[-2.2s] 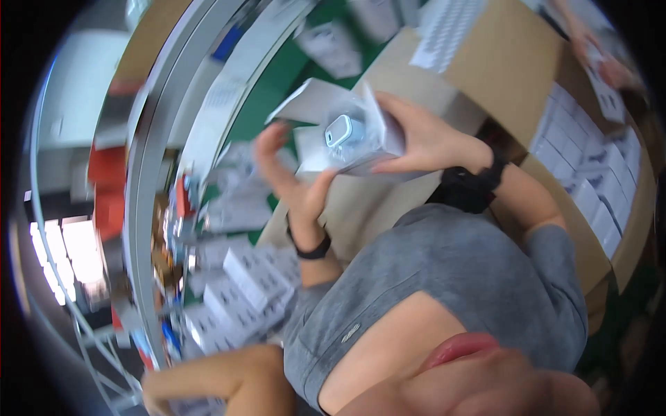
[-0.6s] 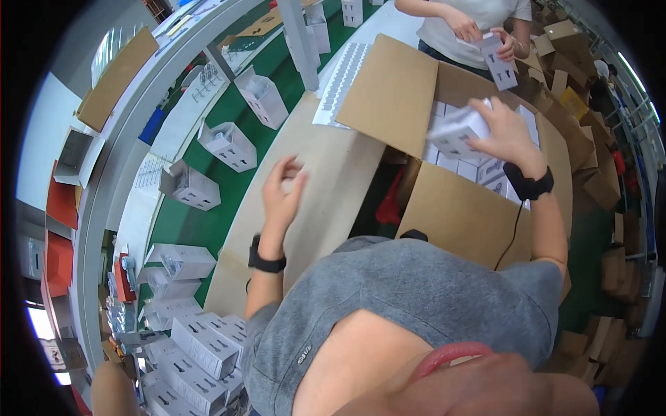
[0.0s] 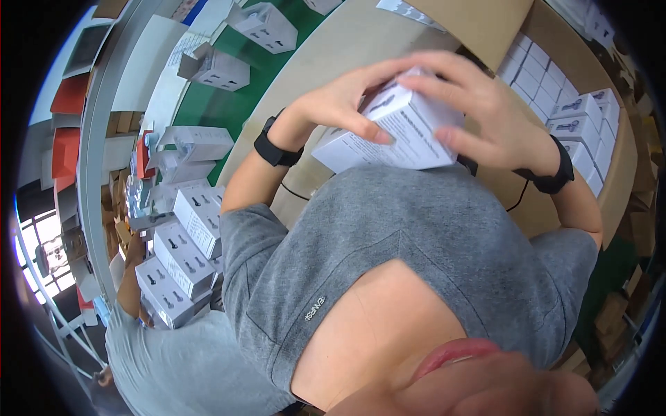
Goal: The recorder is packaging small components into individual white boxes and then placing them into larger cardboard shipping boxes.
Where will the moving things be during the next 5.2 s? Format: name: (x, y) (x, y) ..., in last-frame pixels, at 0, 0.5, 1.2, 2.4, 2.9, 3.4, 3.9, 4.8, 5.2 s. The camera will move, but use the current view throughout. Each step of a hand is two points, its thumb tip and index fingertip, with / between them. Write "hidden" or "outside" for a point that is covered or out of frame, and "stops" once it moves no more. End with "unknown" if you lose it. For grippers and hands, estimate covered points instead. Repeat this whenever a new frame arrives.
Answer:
white product box: (387, 130) (362, 60) (338, 43) (341, 38) (349, 41) (355, 24) (341, 18) (289, 16) (284, 23)
white product box: hidden hidden hidden hidden hidden hidden hidden (575, 93) (574, 107)
left hand: (391, 139)/(422, 68) (376, 111)/(411, 76) (350, 77)/(342, 64) (349, 86)/(344, 84) (358, 84)/(362, 60) (358, 80)/(356, 30) (331, 65)/(268, 27) (293, 11)/(256, 23) (293, 17)/(262, 28)
right hand: (440, 121)/(422, 70) (448, 83)/(432, 60) (360, 24)/(356, 35) (386, 74)/(380, 68) (387, 75)/(383, 69) (395, 66)/(395, 58) (370, 61)/(360, 16) (597, 88)/(604, 88) (578, 116)/(593, 100)

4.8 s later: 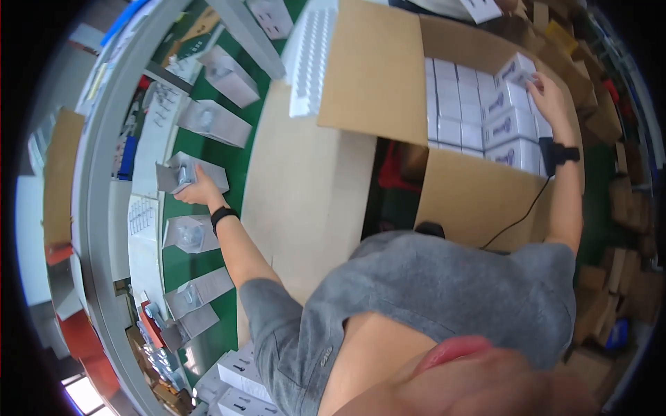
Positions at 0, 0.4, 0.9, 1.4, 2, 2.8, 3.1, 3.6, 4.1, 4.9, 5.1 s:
white product box: (506, 101) (504, 101) (444, 116) (345, 138) (368, 194) (331, 171) (324, 172) (321, 181) (327, 183) (336, 179) (335, 184)
bubble-wrapped light blue device: hidden hidden hidden hidden hidden hidden hidden (311, 183) (322, 184) (338, 185) (342, 186)
left hand: (200, 165)/(175, 195) (203, 174)/(183, 200) (391, 175)/(380, 105) (378, 157)/(340, 102) (392, 207)/(366, 161) (357, 198)/(305, 179) (341, 189)/(306, 176) (298, 189)/(297, 190) (335, 190)/(321, 174) (343, 198)/(342, 191) (335, 198)/(335, 192)
right hand: (528, 84)/(533, 75) (511, 109)/(520, 81) (496, 133)/(459, 87) (407, 137)/(365, 87) (386, 169)/(378, 164) (385, 118)/(365, 95) (314, 151)/(301, 140) (349, 192)/(336, 191) (352, 176)/(336, 178) (364, 164)/(360, 166) (362, 163)/(357, 165)

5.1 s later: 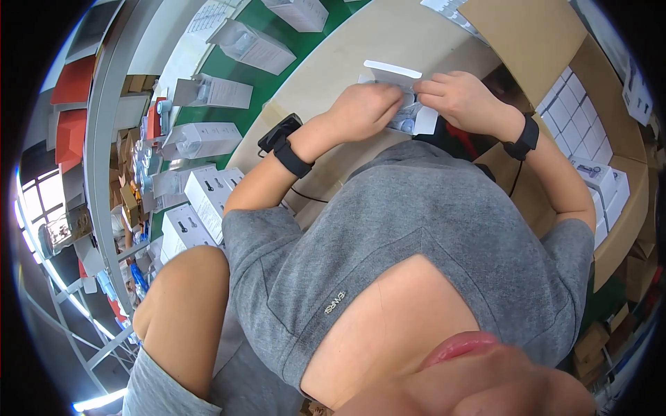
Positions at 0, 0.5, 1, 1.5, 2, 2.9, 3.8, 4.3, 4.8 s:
white product box: (401, 102) (405, 94) (386, 113) (364, 74) (390, 90) (388, 99) (317, 116) (291, 97) (317, 108)
bubble-wrapped light blue device: (406, 107) (406, 108) (351, 105) (367, 81) (397, 96) (449, 5) outside (326, 2) (326, 2)
left hand: (391, 112)/(395, 108) (390, 103)/(395, 94) (343, 116)/(339, 74) (358, 91)/(340, 57) (352, 100)/(311, 55) (390, 105)/(366, 71) (308, 125)/(285, 112) (280, 95)/(263, 91) (295, 102)/(294, 85)
right hand: (440, 103)/(434, 101) (438, 103)/(431, 100) (413, 143)/(408, 96) (401, 109)/(392, 30) (403, 107)/(398, 79) outside outside outside (326, 110)/(305, 95)

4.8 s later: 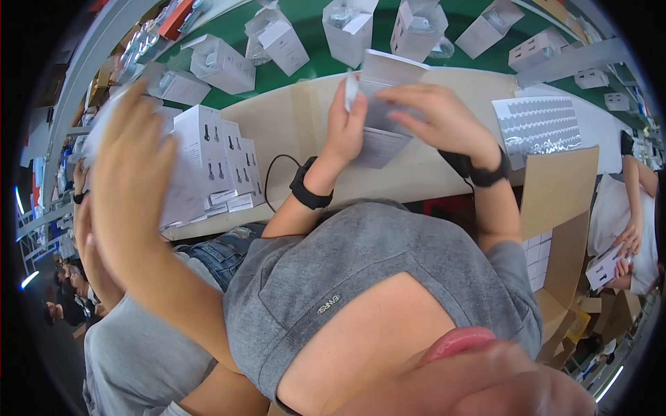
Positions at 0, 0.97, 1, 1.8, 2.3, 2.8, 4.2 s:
white product box: (380, 112) outside outside (527, 60) stops
white product box: hidden hidden hidden (527, 306) (582, 291) (543, 265) (538, 200)
left hand: (364, 94)/(361, 77) (403, 136)/(400, 124) (403, 136)/(400, 124) (473, 250)/(482, 243) (544, 300)/(591, 281) (546, 263)/(555, 248) (539, 208)/(541, 186)
right hand: (396, 121)/(386, 95) (420, 5)/outside (416, 6)/outside (526, 319)/(541, 312) (574, 307)/(596, 307) (549, 290)/(572, 264) (553, 246)/(575, 225)

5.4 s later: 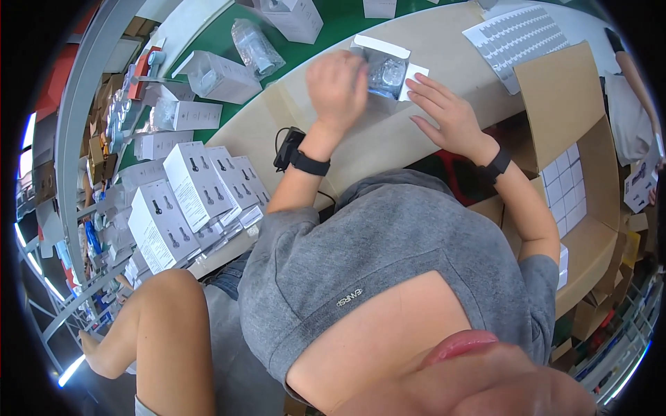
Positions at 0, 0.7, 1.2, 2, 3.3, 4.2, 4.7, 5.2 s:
white product box: (383, 78) (383, 87) (369, 101) (342, 90) (360, 83) (411, 154) (333, 118) (307, 68)
bubble-wrapped light blue device: (388, 75) hidden hidden (357, 94) (374, 90) (426, 120) (266, 62) (225, 73)
small plastic accessory packet: hidden hidden hidden hidden hidden (449, 109) (399, 78) (350, 54)
left hand: (360, 62)/(352, 56) (385, 89)/(388, 84) (377, 110)/(387, 102) (358, 96)/(359, 70) (379, 111)/(331, 75) (382, 124)/(411, 86) (342, 96)/(302, 70) (338, 72)/(261, 69)
right hand: (424, 114)/(417, 96) (415, 96)/(411, 95) (410, 104)/(400, 85) (386, 125)/(375, 106) (385, 100)/(394, 83) (400, 21)/(389, 29) (274, 53)/(279, 46) (270, 13)/(265, 13)

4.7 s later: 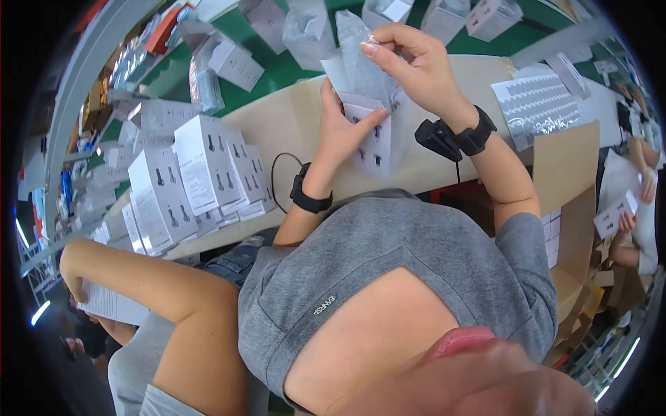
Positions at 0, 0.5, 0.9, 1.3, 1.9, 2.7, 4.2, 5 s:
white product box: (369, 130) (361, 74) (330, 109) (334, 122) (352, 117) (341, 123) (428, 83) outside
bubble-wrapped light blue device: (361, 60) (308, 60) (450, 58) (407, 24) outside hidden (290, 4) (290, 4)
small plastic accessory packet: (439, 111) (401, 77) (420, 150) (420, 150) (420, 150) (420, 150) hidden hidden
left hand: (389, 113)/(349, 76) (384, 89)/(312, 61) (335, 108)/(285, 96) (325, 124)/(303, 111) (340, 120)/(323, 107) (325, 129)/(310, 114) (354, 88)/(344, 67) (383, 104)/(381, 95)
right hand: (364, 55)/(367, 50) (374, 17)/(367, 13) outside outside outside outside (468, 71)/(459, 64) outside

